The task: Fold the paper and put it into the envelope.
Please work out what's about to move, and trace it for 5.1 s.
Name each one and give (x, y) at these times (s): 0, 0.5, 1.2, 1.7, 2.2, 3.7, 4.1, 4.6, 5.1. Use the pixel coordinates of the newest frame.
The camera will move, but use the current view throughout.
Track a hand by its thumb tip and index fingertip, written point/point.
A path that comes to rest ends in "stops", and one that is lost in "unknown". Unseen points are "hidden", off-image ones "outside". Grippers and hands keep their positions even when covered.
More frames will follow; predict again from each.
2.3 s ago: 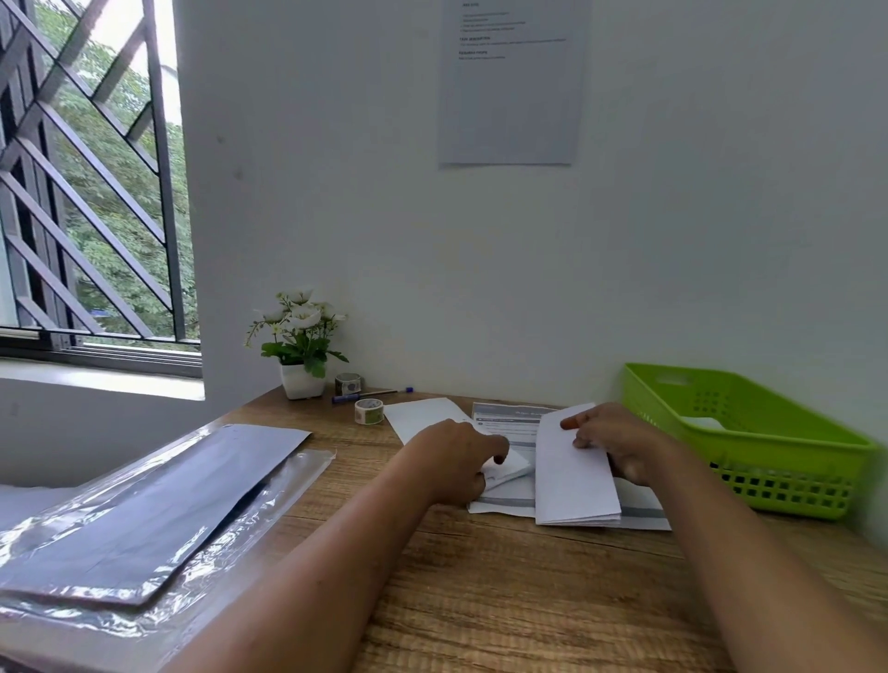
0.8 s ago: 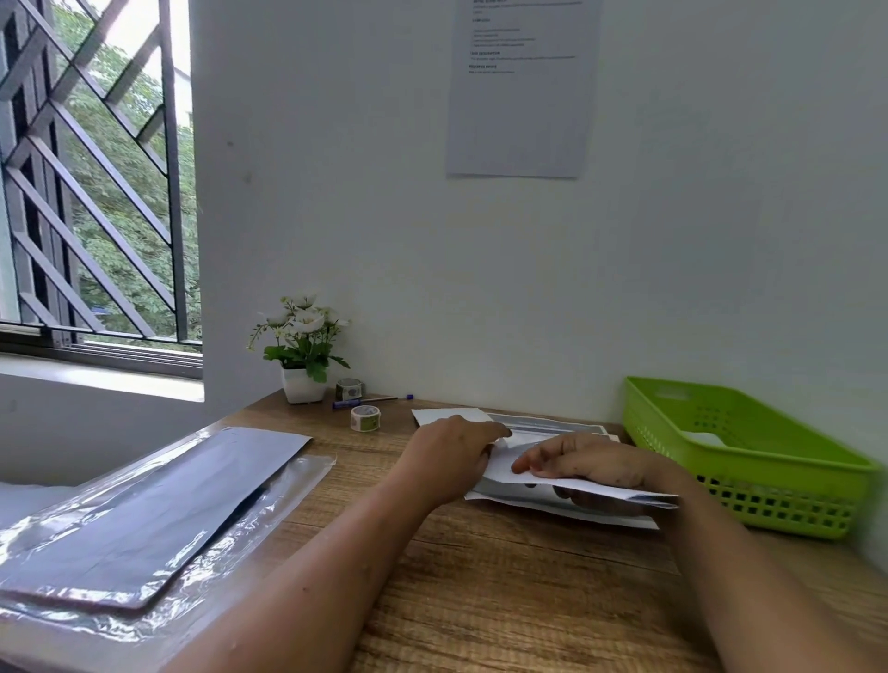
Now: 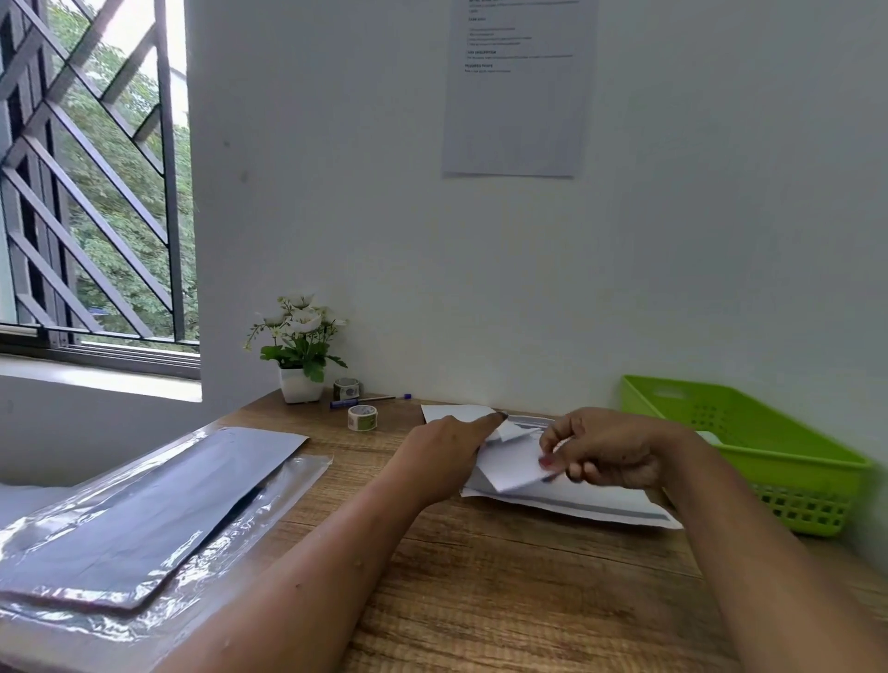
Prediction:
white envelope: (465, 418) (455, 415) (474, 420) (486, 439) (486, 450) (484, 415) stops
folded white paper: (518, 461) (492, 439) hidden hidden hidden hidden hidden hidden hidden
left hand: (475, 437)/(504, 400) (468, 434)/(495, 385) (496, 434)/(536, 370) (486, 483)/(500, 453) (476, 475)/(468, 471) (453, 406)/(476, 398) (444, 400)/(456, 398) (456, 408)/(465, 407) (451, 407)/(454, 400)
right hand: (539, 463)/(545, 448) (505, 445)/(510, 439) (500, 440)/(519, 419) (488, 507)/(498, 488) (496, 474)/(499, 478) (528, 412)/(510, 418) (538, 417)/(522, 414) (524, 422)/(503, 416) (552, 422)/(516, 409)

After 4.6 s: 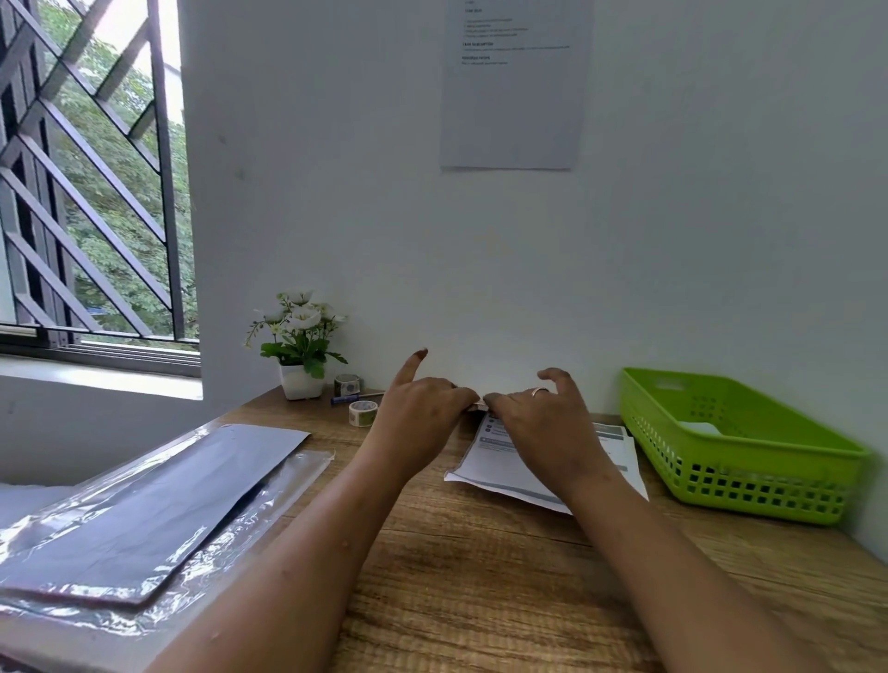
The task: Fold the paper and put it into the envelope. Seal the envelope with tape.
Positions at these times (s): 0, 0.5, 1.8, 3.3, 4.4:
white envelope: (481, 405) (481, 404) (486, 396) (427, 473) (427, 473)
white patterned tape roll: (362, 413) (362, 413) (362, 413) (362, 413) (413, 411)
left hand: (457, 402)/(465, 401) (451, 401)/(454, 394) (387, 374)/(398, 381) (313, 420)/(323, 405) (407, 419)/(420, 409)
right hand: (525, 415)/(504, 409) (553, 415)/(517, 402) (582, 399)/(575, 402) (435, 430)/(426, 433) (434, 417)/(426, 404)

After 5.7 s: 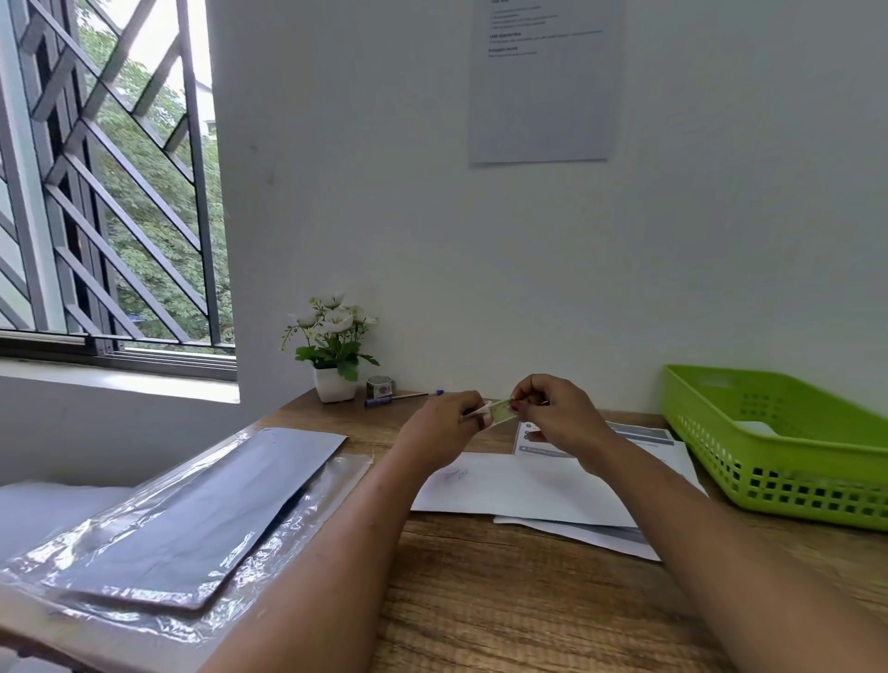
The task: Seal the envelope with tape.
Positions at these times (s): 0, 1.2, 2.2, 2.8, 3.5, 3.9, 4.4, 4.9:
white patterned tape roll: (479, 415) (482, 421) (420, 422) (407, 416) stops
small green tape piece: (502, 412) (511, 406) (554, 385) (538, 370) (516, 370) (536, 400) (538, 374) (524, 370)
left hand: (489, 413)/(478, 424) (500, 404)/(503, 417) (410, 424)/(410, 426) (545, 382)/(549, 398) (525, 379)/(519, 378) (538, 415)/(538, 402) (545, 379)/(542, 385) (518, 375)/(529, 372)
right hand: (515, 404)/(512, 401) (516, 396)/(515, 401) (569, 393)/(562, 386) (560, 393)/(538, 372) (538, 384)/(524, 358) (539, 386)/(531, 382) (547, 373)/(543, 355) (547, 372)/(540, 354)

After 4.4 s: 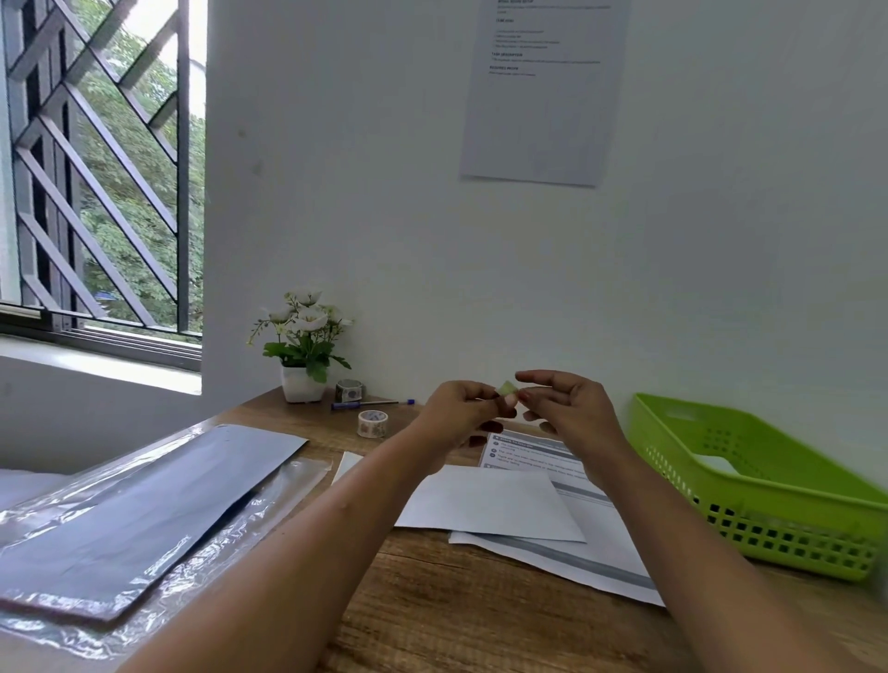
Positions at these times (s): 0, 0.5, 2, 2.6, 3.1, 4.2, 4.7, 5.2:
small green tape piece: (508, 393) (494, 387) (528, 451) (521, 476) stops
left hand: (514, 398)/(512, 404) (488, 392)/(499, 390) (488, 460)/(503, 428) (510, 486)/(519, 450) (512, 480)/(515, 461) (506, 481)/(500, 473) (507, 487)/(517, 472) (508, 485)/(495, 462)
right hand: (518, 392)/(515, 374) (518, 391)/(512, 373) (539, 449)/(558, 411) (534, 473)/(556, 422) (533, 474)/(554, 421) (518, 466)/(542, 423) (530, 466)/(557, 446) (558, 466)/(563, 452)

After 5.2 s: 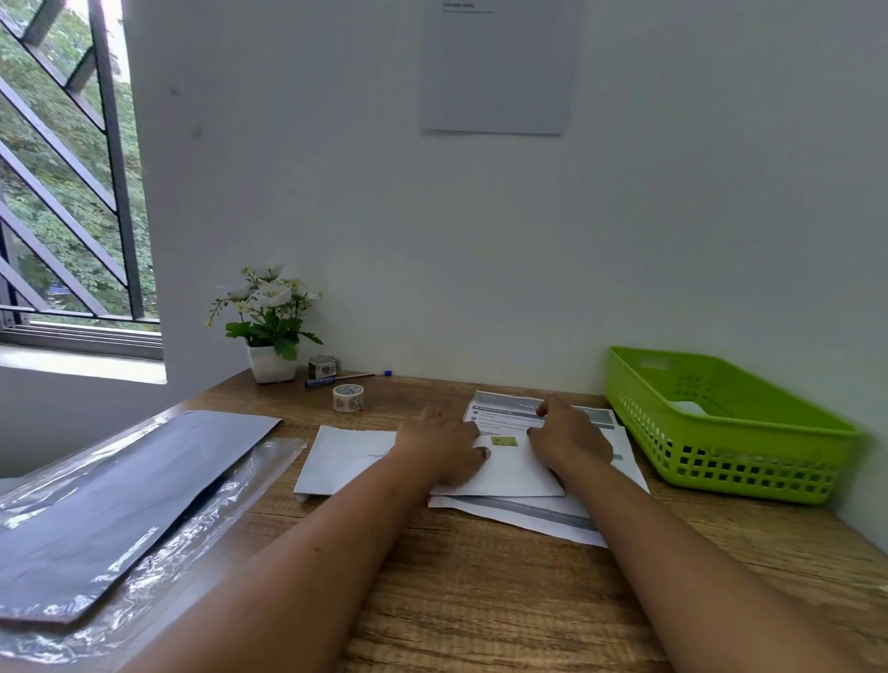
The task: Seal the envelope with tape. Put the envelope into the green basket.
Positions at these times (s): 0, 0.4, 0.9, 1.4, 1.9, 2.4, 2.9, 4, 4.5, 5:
white envelope: (433, 463) (445, 470) (433, 416) (441, 361) (574, 333) (748, 395) (725, 404) (693, 408) stops
printed sheet with grey bands: (566, 472) (566, 472) (566, 472) (566, 472) (566, 472) (566, 472) (566, 472) (497, 481) (503, 480) (524, 491)
small green tape piece: (504, 441) (504, 441) (461, 342) (420, 303) (511, 304) hidden hidden hidden hidden hidden
left hand: (489, 446)/(474, 425) (425, 445)/(402, 427) (406, 367)/(405, 383) (410, 342)/(402, 346) (517, 348)/(513, 325) (688, 396)/(685, 387) (661, 393)/(660, 390) (437, 422)/(419, 362) (455, 391)/(453, 390) (468, 392)/(469, 393)
right hand: (537, 423)/(541, 409) (549, 432)/(540, 429) (533, 352)/(552, 355) (463, 395)/(461, 399) (616, 366)/(605, 356) (769, 397)/(773, 399) (784, 397)/(783, 392) (540, 427)/(564, 389) (542, 428)/(537, 406) (539, 420)/(536, 419)

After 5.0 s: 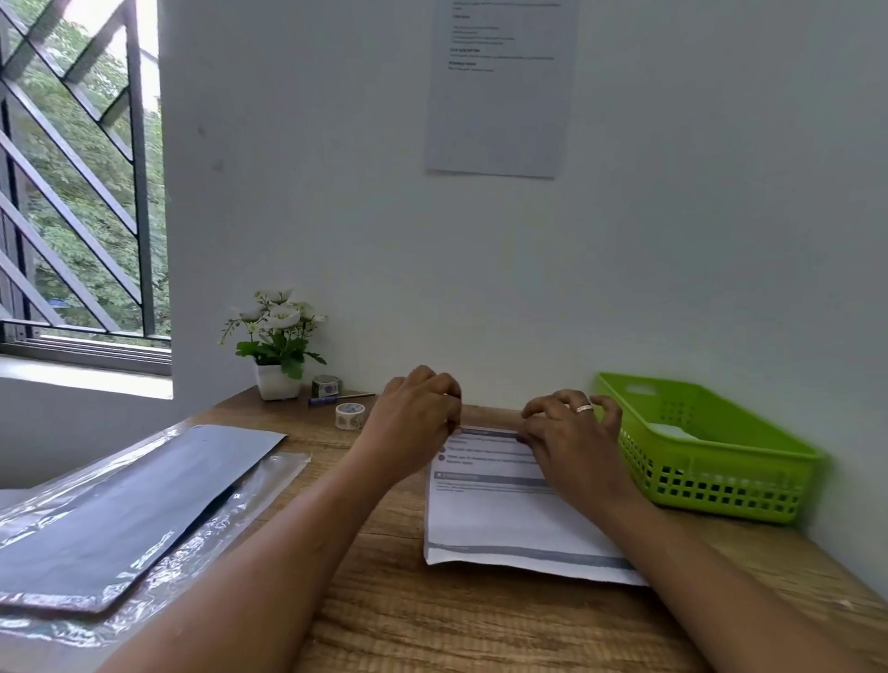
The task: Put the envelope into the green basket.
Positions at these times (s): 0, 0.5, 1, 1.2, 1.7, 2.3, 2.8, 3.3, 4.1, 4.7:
printed sheet with grey bands: (511, 500) (498, 478) (482, 477) (480, 480) (491, 500) (493, 517) (501, 497) (495, 473) (502, 468) (497, 464)
left hand: (463, 411)/(465, 412) (437, 412)/(441, 412) (448, 429)/(450, 431) (443, 441)/(454, 439) (468, 477)/(466, 453) (472, 484)/(461, 440) (457, 446)/(453, 425) (451, 472)/(461, 459) (477, 479)/(466, 465) (483, 471)/(452, 447)
right hand: (530, 440)/(526, 439) (561, 432)/(562, 435) (558, 447)/(562, 440) (564, 430)/(566, 433) (508, 485)/(511, 459) (515, 513)/(538, 481) (540, 469)/(546, 442) (558, 467)/(530, 459) (489, 471)/(504, 453) (501, 471)/(521, 448)

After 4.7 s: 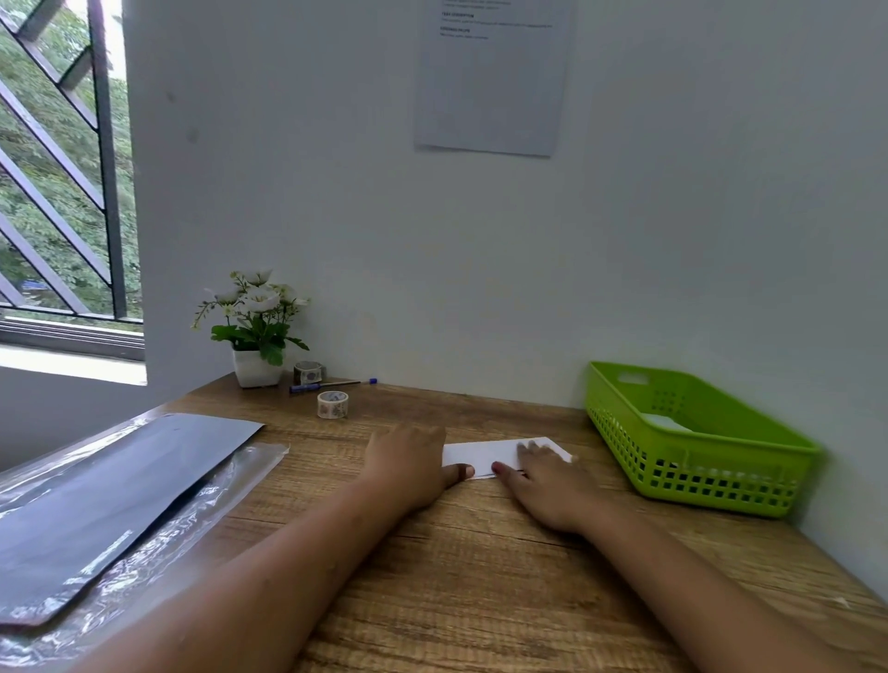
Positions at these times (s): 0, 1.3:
printed sheet with grey bands: (486, 457) (529, 440)
left hand: (471, 463)/(439, 438) (435, 447)/(433, 445)
right hand: (489, 463)/(510, 440) (499, 451)/(522, 462)

